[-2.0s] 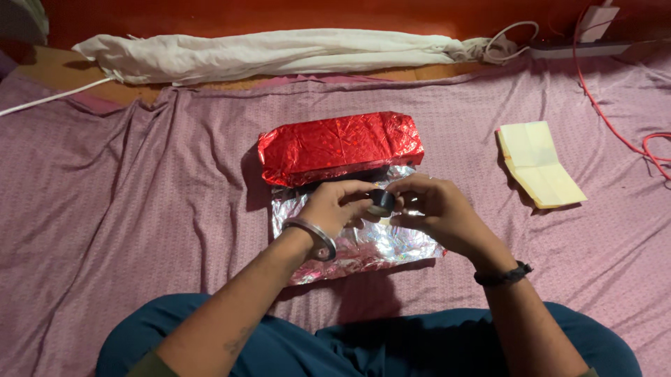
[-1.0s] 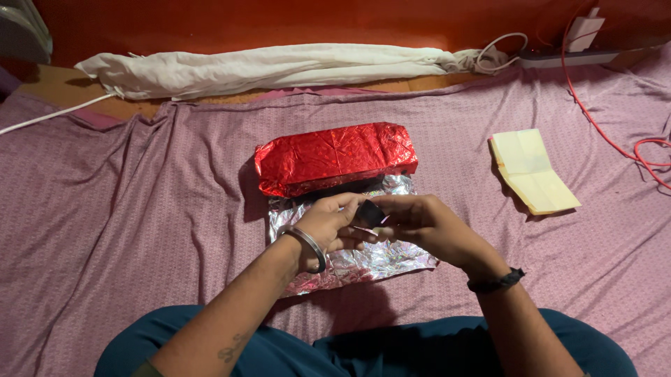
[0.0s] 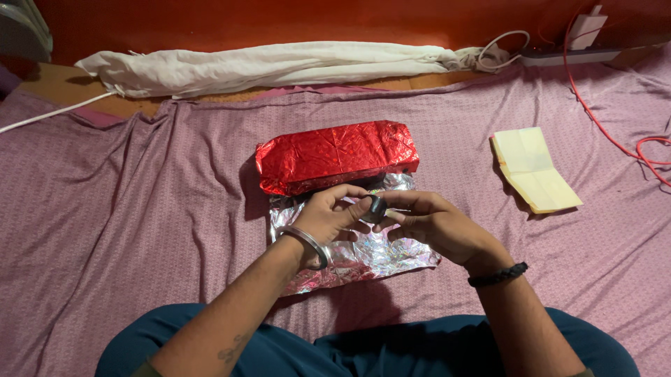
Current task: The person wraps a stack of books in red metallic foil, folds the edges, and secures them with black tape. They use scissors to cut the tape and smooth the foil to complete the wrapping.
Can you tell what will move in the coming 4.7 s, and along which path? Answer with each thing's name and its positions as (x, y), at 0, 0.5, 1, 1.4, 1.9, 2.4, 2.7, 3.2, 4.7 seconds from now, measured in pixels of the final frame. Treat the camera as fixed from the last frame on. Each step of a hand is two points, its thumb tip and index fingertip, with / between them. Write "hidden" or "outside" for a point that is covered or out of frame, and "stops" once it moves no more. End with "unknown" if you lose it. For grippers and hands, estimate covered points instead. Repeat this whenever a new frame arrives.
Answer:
black tape roll: (374, 208) (370, 208) (367, 213) (366, 213) (366, 213) (362, 212) stops
left hand: (368, 202)/(369, 199) (376, 230)/(365, 198) (359, 212)/(363, 197) (360, 210)/(359, 200) (359, 214)/(356, 201) (355, 210)/(353, 198) (349, 209)/(351, 196) stops
right hand: (391, 219)/(371, 202) (393, 213)/(375, 205) (385, 221)/(369, 216) (384, 221)/(369, 218) (381, 224)/(368, 219) (381, 218)/(365, 217) (381, 211)/(362, 217) (386, 203)/(368, 210) (384, 200)/(369, 204)

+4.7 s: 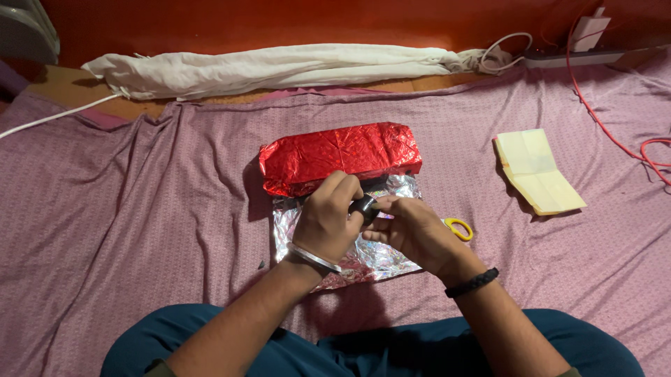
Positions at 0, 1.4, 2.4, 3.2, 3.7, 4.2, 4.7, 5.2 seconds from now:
black tape roll: (364, 209) (377, 216) (380, 221) (383, 223) (381, 221) (381, 222) (385, 228) (382, 220)
left hand: (355, 209)/(354, 196) (376, 217)/(373, 209) (372, 219)/(371, 219) (374, 220)/(378, 219) (374, 218)/(377, 219) (374, 219)/(376, 221) (379, 225)/(379, 222) (375, 222)/(378, 222)
right hand: (387, 203)/(372, 207) (390, 219)/(376, 225) (381, 236)/(369, 231) (384, 237)/(373, 232) (384, 235)/(375, 235) (381, 237)/(371, 236) (384, 244)/(374, 237) (387, 229)/(382, 230)

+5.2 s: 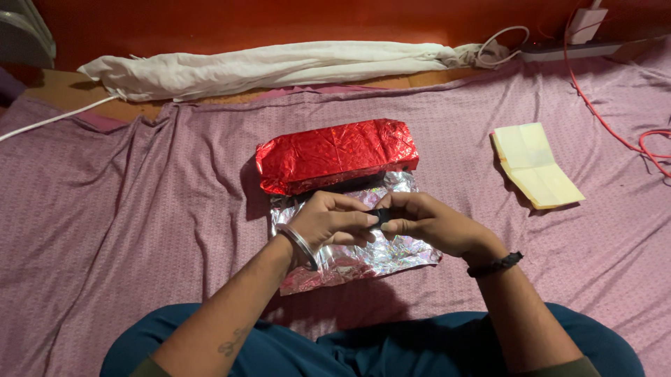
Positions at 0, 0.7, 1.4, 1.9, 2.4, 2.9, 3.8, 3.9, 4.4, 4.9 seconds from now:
black tape roll: (379, 217) (378, 216) (378, 203) (378, 206) (381, 210) (379, 212) (368, 222) (369, 221) (362, 227) (361, 232)
left hand: (371, 218)/(374, 219) (371, 211)/(373, 216) (363, 200)/(359, 193) (359, 211)/(370, 198) (373, 216)/(366, 204) (371, 208)/(369, 200) (346, 196)/(343, 196) (348, 195)/(344, 197) (361, 197)/(352, 196) (340, 186)/(341, 197)
right hand: (383, 225)/(379, 226) (384, 221)/(374, 220) (371, 225)/(364, 196) (371, 223)/(361, 201) (371, 229)/(359, 210) (374, 230)/(360, 208) (372, 242)/(360, 217) (367, 239)/(357, 213) (363, 230)/(356, 218) (365, 246)/(361, 201)

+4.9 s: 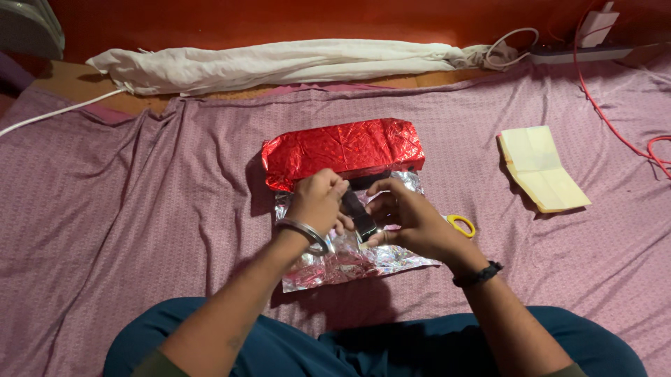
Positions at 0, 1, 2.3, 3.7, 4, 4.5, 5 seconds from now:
black tape roll: (366, 229) (364, 229) (376, 212) (388, 231) (389, 229) (383, 223) (374, 216)
yellow-handled scissors: (457, 223) (457, 223) hidden (447, 231) (448, 230) (454, 215) (466, 166)
left hand: (345, 183)/(346, 194) (366, 216)/(359, 215) (387, 224)/(388, 189) (402, 244)/(411, 213) (401, 244)/(410, 214) (399, 239)/(406, 201) (389, 231)/(393, 179)
right hand: (369, 244)/(367, 199) (371, 219)/(370, 218) (405, 184)/(397, 185) (452, 210)/(447, 203) (440, 226)/(454, 216) (452, 231)/(461, 232) (459, 171)/(476, 151)

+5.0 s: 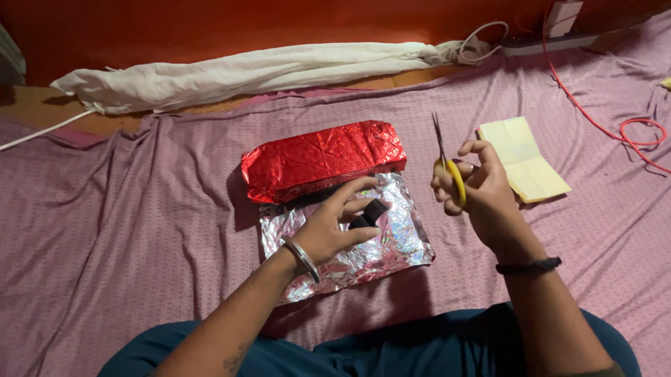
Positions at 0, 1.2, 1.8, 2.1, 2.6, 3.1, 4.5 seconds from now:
black tape roll: (362, 222) (357, 222) (344, 219) (342, 217) (344, 218) (345, 217) (359, 227)
yellow-handled scissors: (447, 168) (405, 193) (407, 189) (422, 211) (415, 221) stops
left hand: (378, 237)/(378, 184) (373, 238)/(379, 198) (371, 234)/(378, 197) (367, 232)/(373, 195) (370, 233)/(375, 197) (371, 229)/(373, 193) (373, 235)/(378, 197)
right hand: (441, 172)/(456, 151) (403, 200)/(408, 181) (410, 184)/(402, 182) (419, 222)/(414, 208) (414, 222)/(410, 220) (411, 222)/(411, 209) (416, 216)/(411, 217)

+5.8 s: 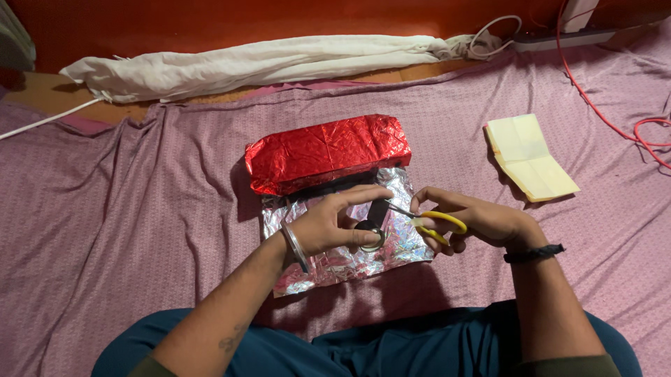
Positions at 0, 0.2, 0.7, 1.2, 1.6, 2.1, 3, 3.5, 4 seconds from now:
black tape roll: (369, 235) (368, 237) (369, 238) (369, 244) (369, 240) (371, 249) (371, 240) (375, 239) (374, 236)
yellow-handled scissors: (425, 221) (423, 220) (424, 222) (423, 223) (421, 219) (417, 222) (428, 223) (434, 242) (434, 242)
left hand: (379, 244)/(394, 194) (377, 249)/(393, 197) (378, 249)/(395, 206) (377, 257)/(399, 209) (376, 254)/(397, 206) (376, 264)/(400, 211) (380, 257)/(394, 198) (383, 260)/(392, 185) (384, 252)/(391, 182)
right hand: (424, 217)/(412, 215) (423, 216)/(412, 218) (423, 219)/(415, 219) (430, 227)/(410, 220) (417, 226)/(415, 218) (409, 227)/(408, 217) (428, 205)/(427, 194) (393, 202)/(383, 205) (397, 202)/(389, 205)

